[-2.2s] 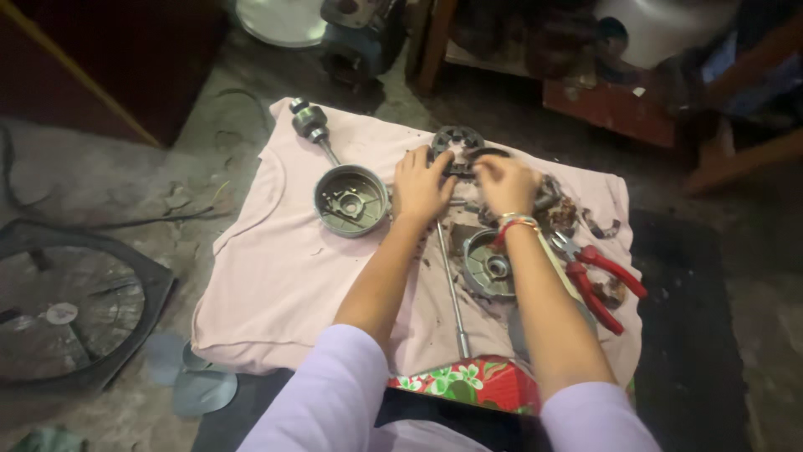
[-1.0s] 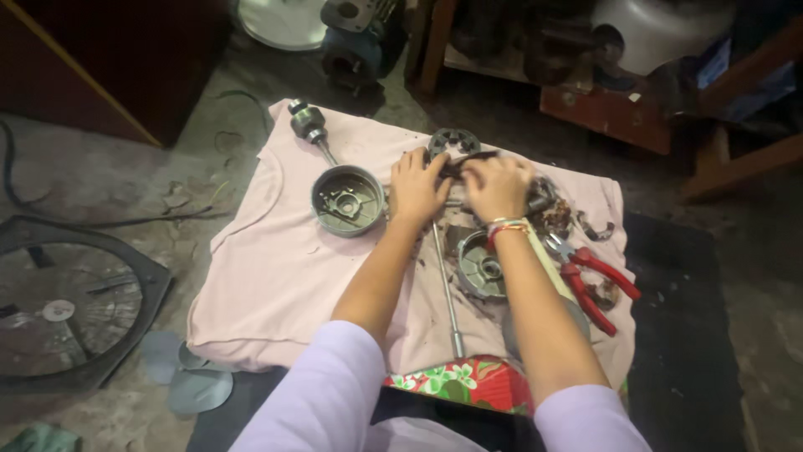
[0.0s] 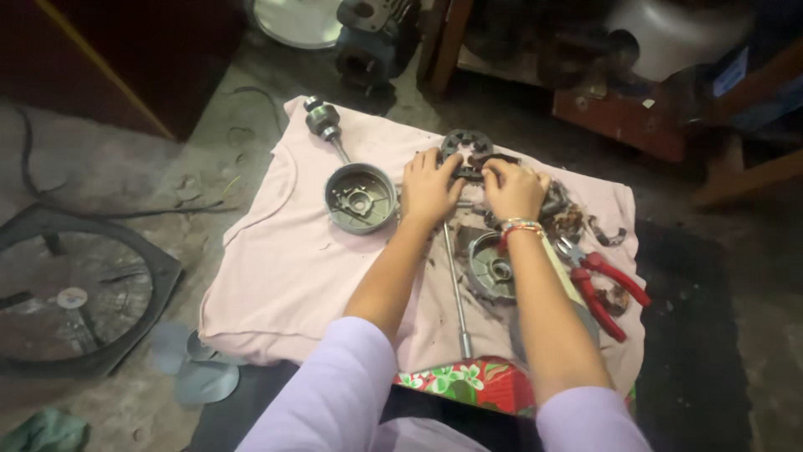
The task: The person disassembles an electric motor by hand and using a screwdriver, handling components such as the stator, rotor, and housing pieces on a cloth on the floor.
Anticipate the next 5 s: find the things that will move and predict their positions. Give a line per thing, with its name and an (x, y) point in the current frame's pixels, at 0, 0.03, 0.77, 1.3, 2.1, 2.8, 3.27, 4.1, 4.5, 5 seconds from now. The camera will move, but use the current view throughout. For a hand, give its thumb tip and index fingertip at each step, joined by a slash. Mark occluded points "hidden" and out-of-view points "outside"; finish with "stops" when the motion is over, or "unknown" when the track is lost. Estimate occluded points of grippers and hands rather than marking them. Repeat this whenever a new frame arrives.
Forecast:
dark copper wire bundle: (497, 158) (495, 158) (500, 157) (492, 159) (484, 163) (492, 163) (489, 164) (489, 162) (481, 169) (477, 168)

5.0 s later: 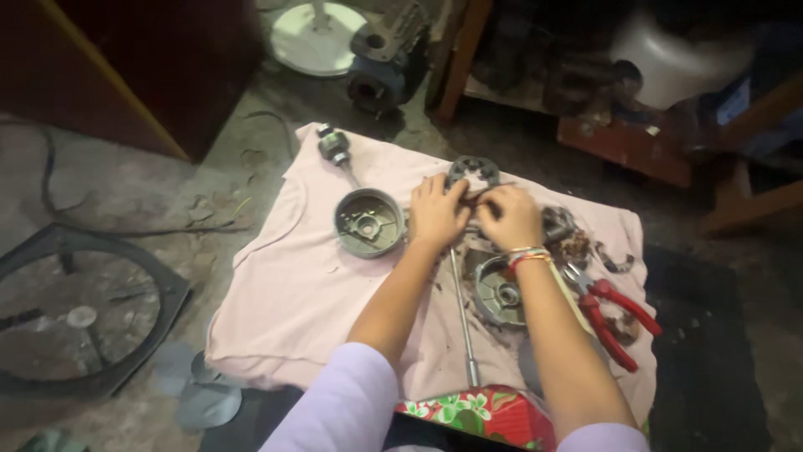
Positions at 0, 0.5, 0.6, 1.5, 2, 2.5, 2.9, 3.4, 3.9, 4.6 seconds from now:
dark copper wire bundle: (483, 192) (490, 190) (492, 186) (483, 196) (493, 185) (488, 185) (487, 187) (484, 188) (481, 188) (497, 182)

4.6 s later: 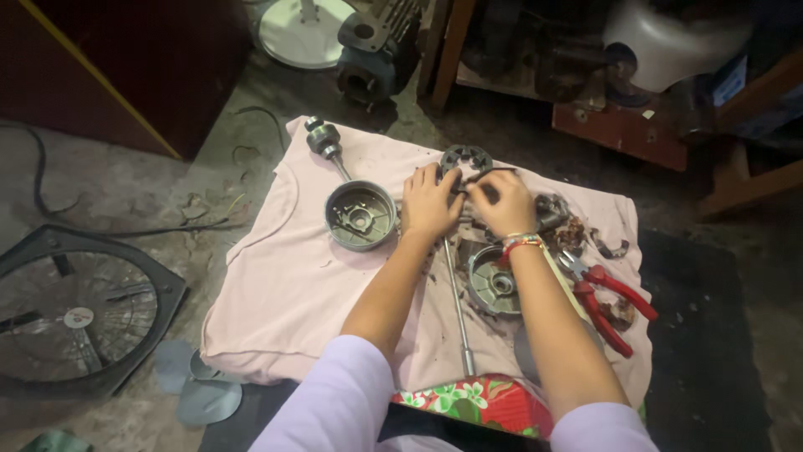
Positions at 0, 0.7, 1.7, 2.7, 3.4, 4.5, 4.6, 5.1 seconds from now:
left hand: (462, 199)/(456, 169) (460, 201)/(457, 171) (461, 201)/(457, 173) (461, 199)/(457, 172) (459, 200)/(456, 170) (473, 221)/(454, 224) (456, 185)/(451, 199) (468, 202)/(461, 206)
right hand: (470, 188)/(479, 186) (483, 199)/(469, 188) (492, 192)/(476, 183) (493, 190)/(479, 182) (488, 195)/(473, 192) (492, 188)/(476, 180) (495, 192)/(474, 184) (483, 192)/(473, 180)

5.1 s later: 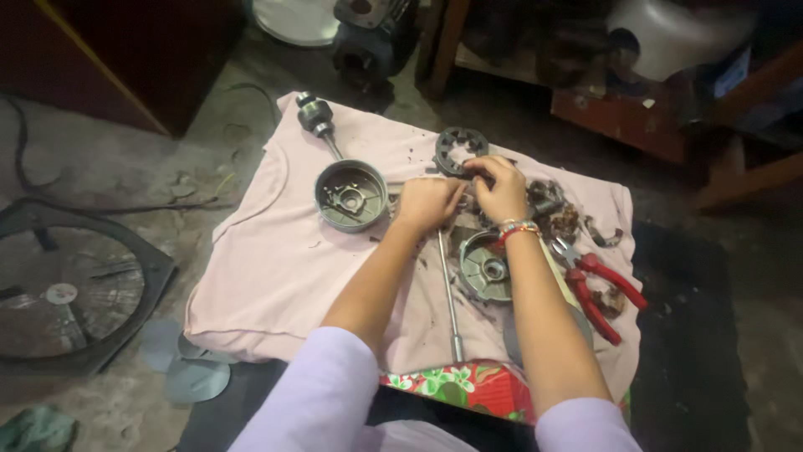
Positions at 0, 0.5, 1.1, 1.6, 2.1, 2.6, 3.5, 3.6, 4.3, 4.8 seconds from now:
dark copper wire bundle: (492, 162) (485, 157) (486, 157) (489, 159) (477, 156) (475, 159) (489, 154) (479, 156) (474, 160) (481, 156)
left hand: (464, 188)/(457, 191) (451, 189)/(449, 162) (449, 185)/(448, 161) (452, 183)/(450, 157) (448, 187)/(446, 157) (450, 186)/(448, 157) (449, 182)/(451, 164) (451, 182)/(453, 165) (448, 184)/(450, 168) (442, 180)/(452, 164)

